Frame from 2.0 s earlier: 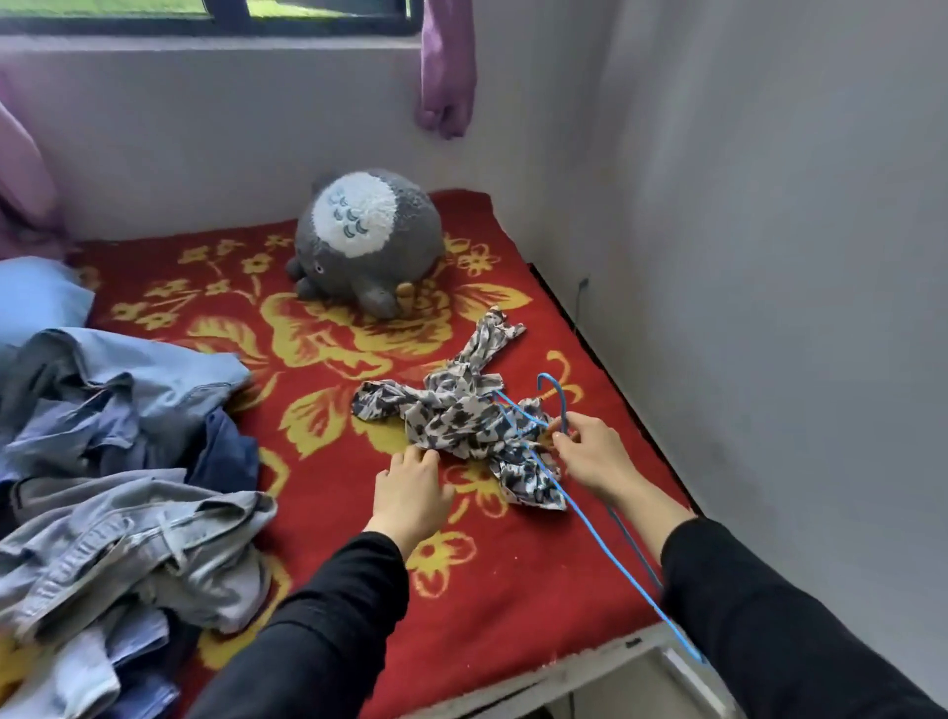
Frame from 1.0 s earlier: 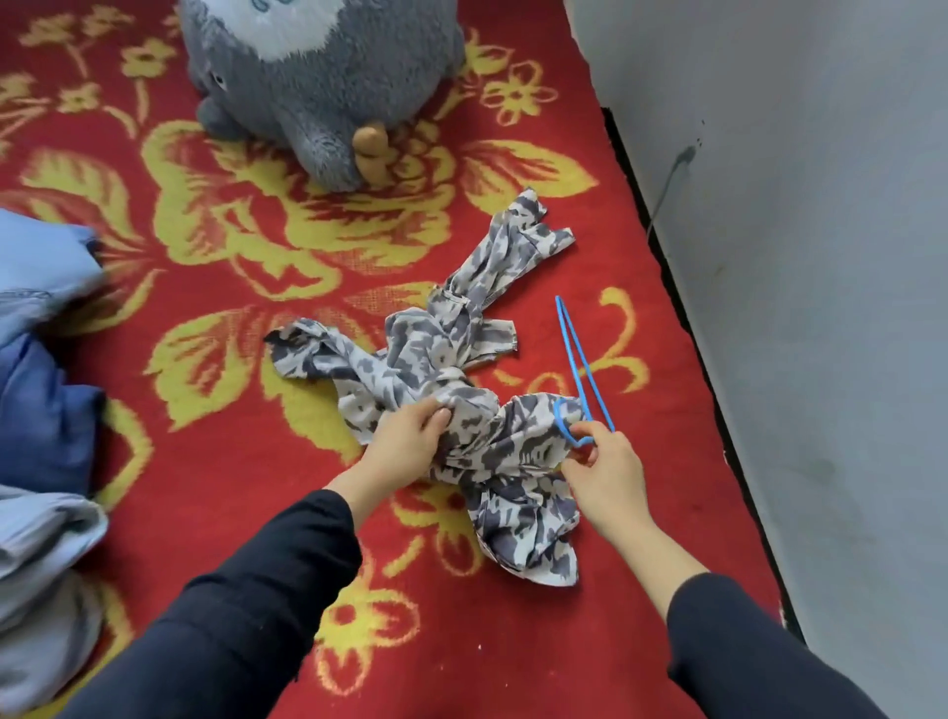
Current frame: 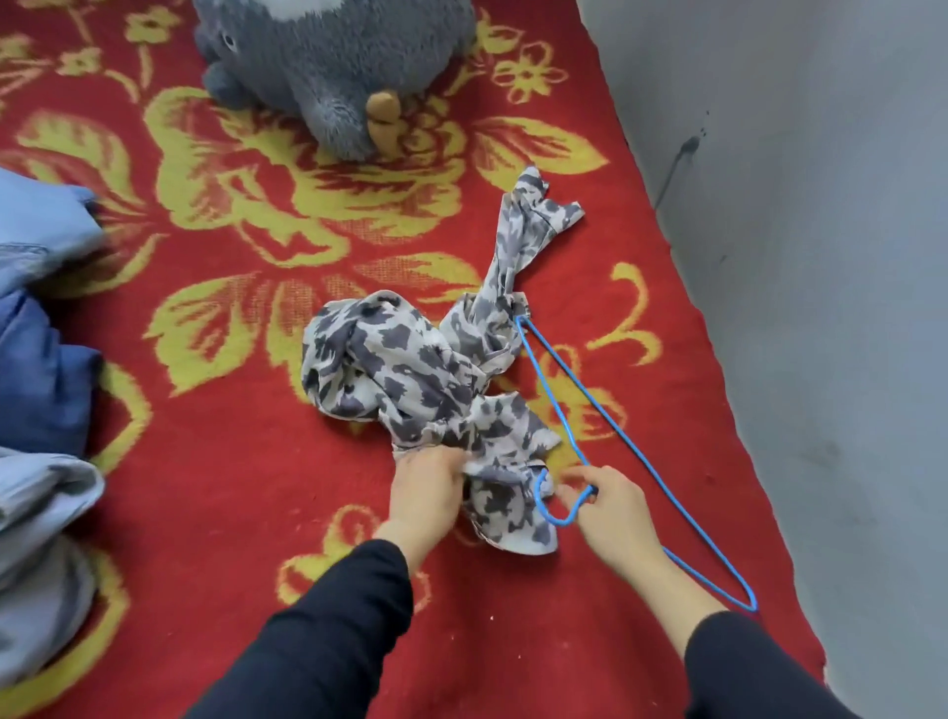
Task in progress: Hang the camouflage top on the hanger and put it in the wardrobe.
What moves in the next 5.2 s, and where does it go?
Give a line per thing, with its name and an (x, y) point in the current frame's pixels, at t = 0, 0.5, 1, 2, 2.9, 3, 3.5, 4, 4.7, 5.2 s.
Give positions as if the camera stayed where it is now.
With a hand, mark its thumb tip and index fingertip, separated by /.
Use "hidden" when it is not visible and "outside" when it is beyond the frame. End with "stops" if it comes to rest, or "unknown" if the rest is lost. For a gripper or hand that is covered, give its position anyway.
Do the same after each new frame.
camouflage top: (437, 388) (457, 351) hidden hidden outside outside outside hidden hidden hidden
blue wire hanger: (622, 467) (571, 469) hidden hidden hidden hidden hidden hidden hidden hidden
left hand: (452, 469)/(471, 460) (395, 296)/(434, 311) unknown
right hand: (559, 486)/(555, 476) (508, 425)/(503, 415) unknown

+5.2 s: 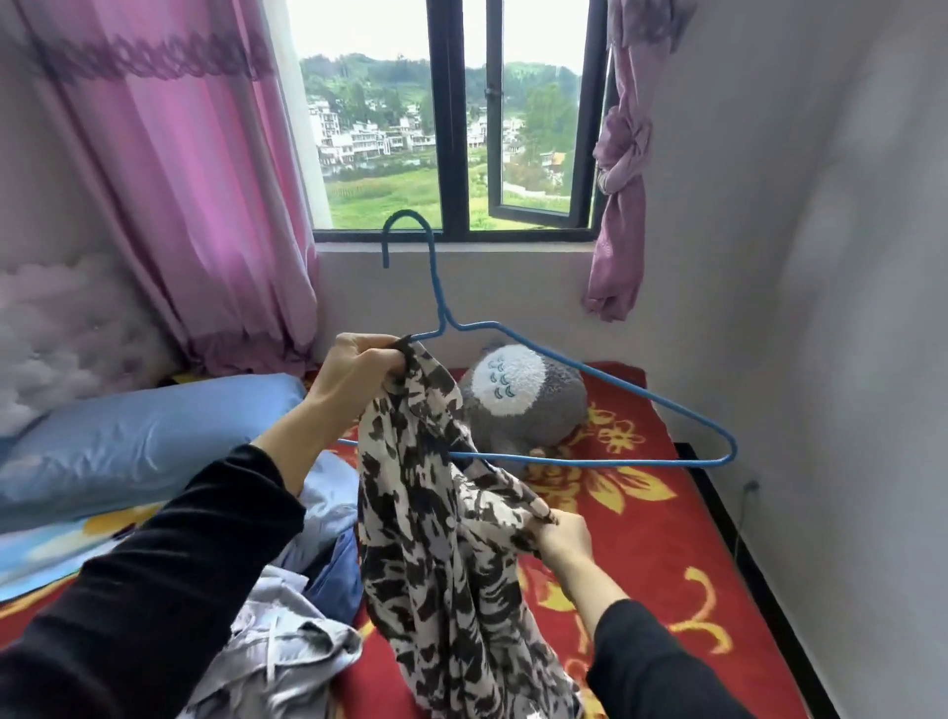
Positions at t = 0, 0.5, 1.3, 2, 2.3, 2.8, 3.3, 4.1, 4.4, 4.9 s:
camouflage top: (441, 556) (459, 554) (488, 548) (462, 497) (435, 487) (341, 514) outside hidden hidden hidden
blue wire hanger: (481, 393) (424, 425) (427, 429) (407, 354) (379, 329) (179, 377) hidden hidden hidden hidden
left hand: (400, 365)/(422, 365) (360, 423)/(379, 407) (403, 403)/(416, 382) (377, 358)/(379, 323) (316, 338)/(313, 292) (25, 417)/(7, 437) unknown
right hand: (524, 521)/(529, 538) (593, 459)/(592, 459) (602, 424)/(593, 415) (525, 344)/(524, 308) (449, 277)/(460, 301) (291, 324)/(329, 325) outside unknown

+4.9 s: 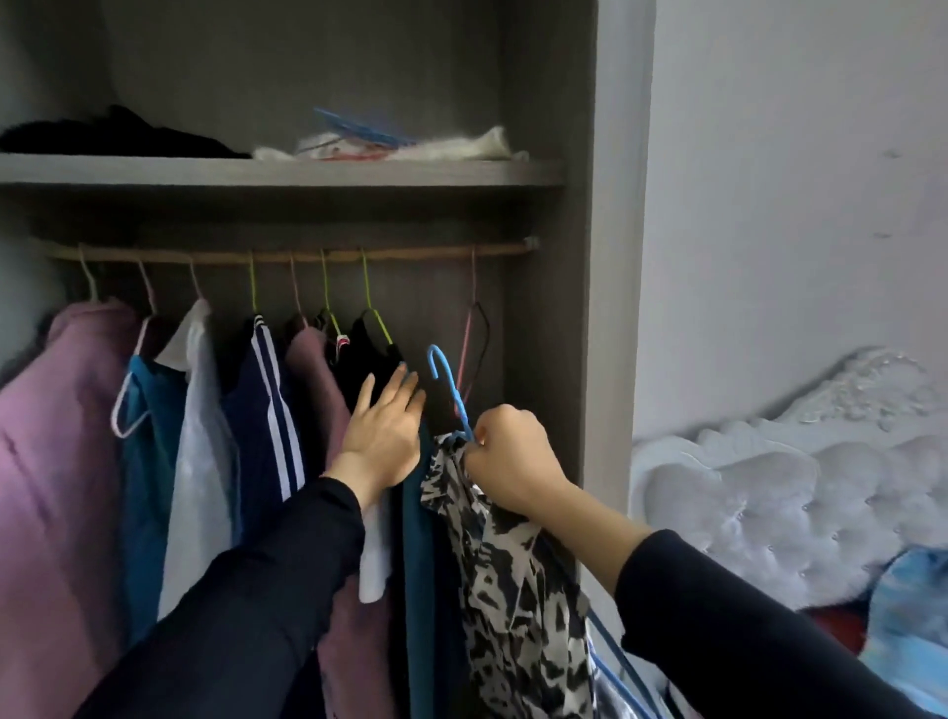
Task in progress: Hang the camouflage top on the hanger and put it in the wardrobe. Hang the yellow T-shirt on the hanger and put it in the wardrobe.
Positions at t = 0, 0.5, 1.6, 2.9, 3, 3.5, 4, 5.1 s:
camouflage top: (515, 593) (453, 527) (468, 444) (502, 542) (502, 542) (502, 542) hidden hidden
blue wire hanger: (481, 474) (416, 404) (413, 343) (387, 338) (387, 338) hidden hidden hidden
pink wire hanger: (470, 348) (470, 348) (470, 348) (491, 448) (500, 491) outside hidden hidden
left hand: (410, 423)/(422, 378) (353, 402)/(378, 395) (371, 363)/(368, 321) (398, 366)/(397, 334) (414, 390)/(420, 356) outside unknown
right hand: (473, 448)/(477, 453) (406, 354)/(412, 354) (410, 293)/(420, 301) (463, 375)/(457, 379) (473, 415)/(464, 412) outside unknown

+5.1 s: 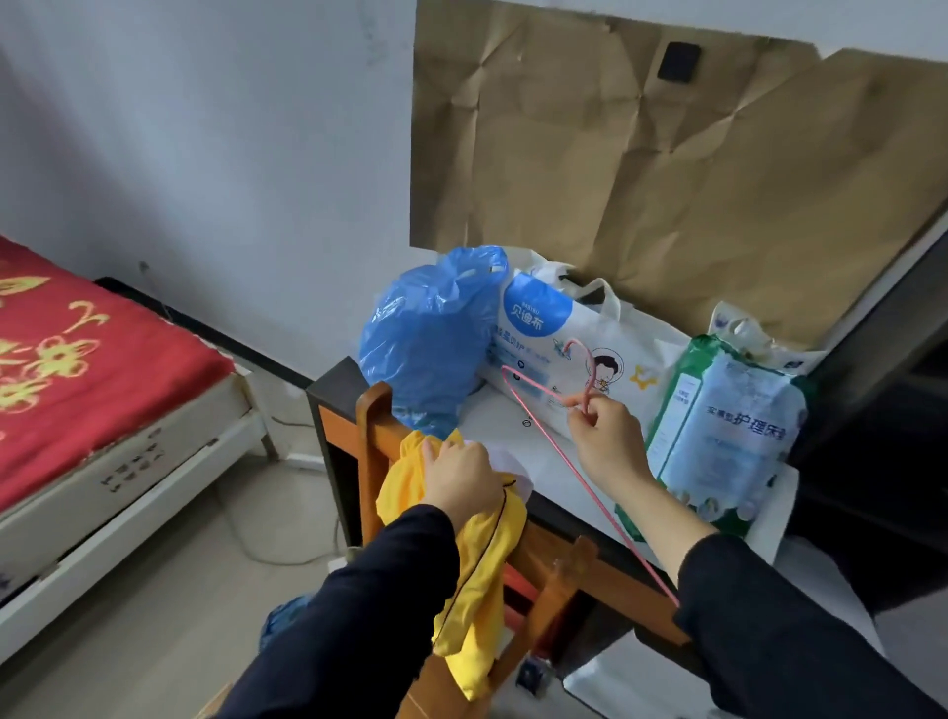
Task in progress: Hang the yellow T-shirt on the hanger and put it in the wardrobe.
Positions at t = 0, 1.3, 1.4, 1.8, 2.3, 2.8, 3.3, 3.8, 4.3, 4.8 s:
pink wire hanger: (585, 452) outside outside hidden hidden outside outside outside outside outside
left hand: (483, 473)/(475, 483) outside unknown
right hand: (575, 409)/(559, 408) outside outside unknown

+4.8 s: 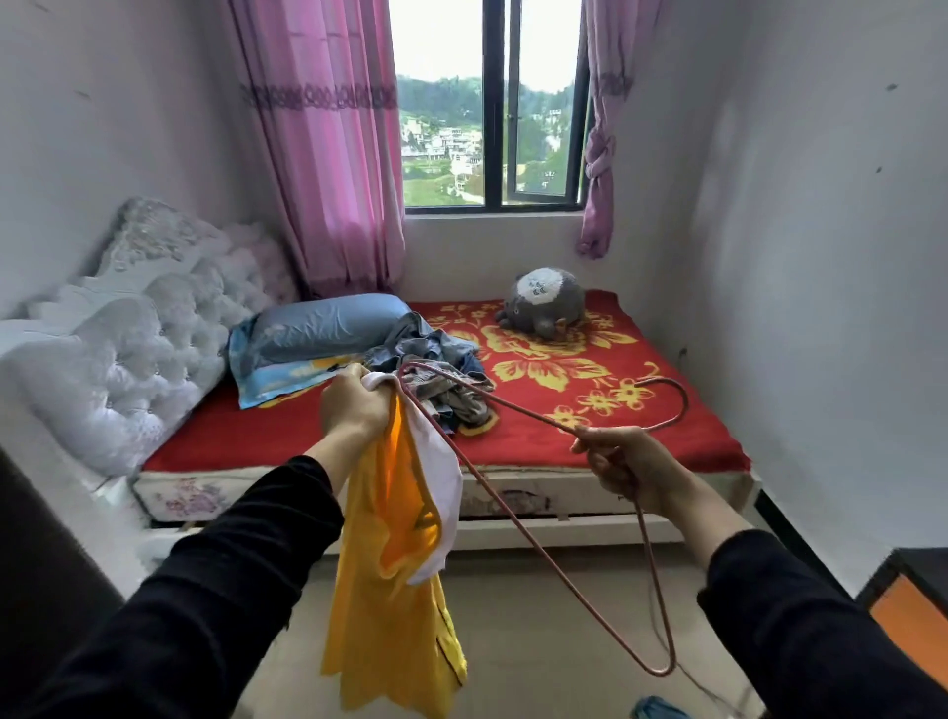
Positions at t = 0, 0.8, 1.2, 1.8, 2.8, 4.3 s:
pink wire hanger: (563, 489) (463, 478) (468, 485) (405, 479) (350, 435) (377, 396)
yellow collared T-shirt: (393, 549) (435, 560) (412, 563) (391, 575) (398, 541) (402, 529)
left hand: (380, 379)/(375, 394) (430, 455)/(440, 421) (386, 433)/(396, 450) (343, 406)/(362, 409) (259, 441)/(260, 447) (300, 401)/(305, 421)
right hand: (573, 431)/(571, 452) (466, 445)/(467, 461) (507, 452)/(489, 457) (438, 553)/(440, 558) (526, 433)/(513, 424) (420, 377)/(420, 356)

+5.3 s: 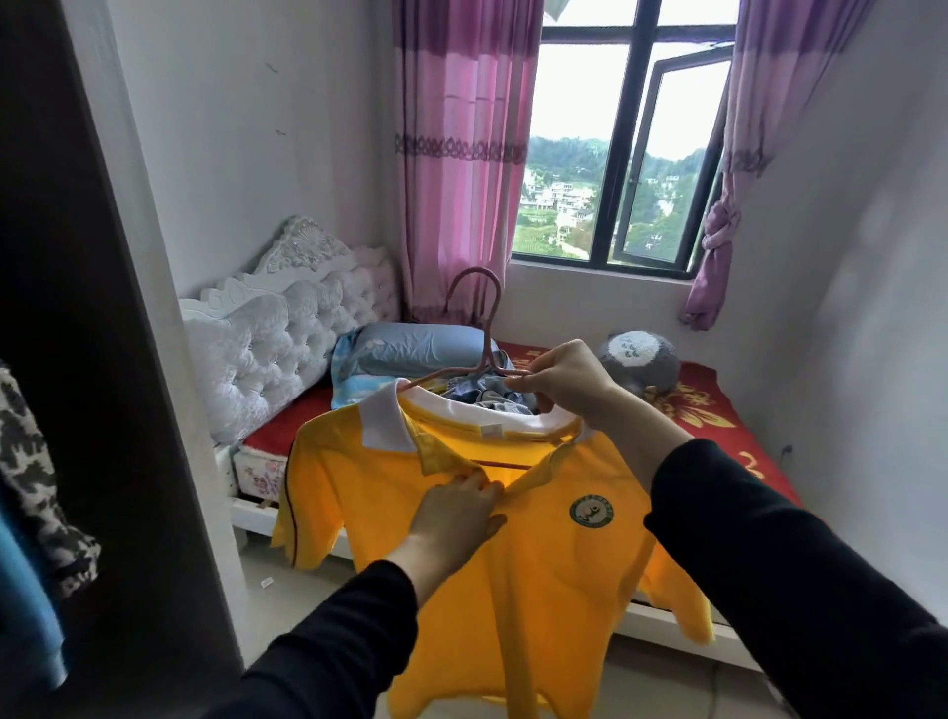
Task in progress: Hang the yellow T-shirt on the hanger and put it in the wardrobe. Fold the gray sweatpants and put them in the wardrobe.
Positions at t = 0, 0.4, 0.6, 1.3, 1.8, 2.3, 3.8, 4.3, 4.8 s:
pink wire hanger: (481, 408) (482, 407) (438, 396) (157, 307) outside outside outside hidden hidden
yellow collared T-shirt: (496, 556) (513, 556) (491, 543) (249, 447) (98, 310) outside (37, 273) hidden hidden
left hand: (501, 506)/(496, 484) (473, 516)/(471, 523) (424, 502)/(439, 489) (22, 354)/(47, 347) outside outside (250, 274)/(255, 265) (482, 352)/(479, 349) (508, 386)/(504, 386)
right hand: (505, 383)/(520, 393) (505, 379)/(509, 383) (460, 372)/(466, 382) (200, 271)/(205, 285) outside outside (303, 292)/(309, 284) (523, 364)/(529, 358) (549, 390)/(553, 389)

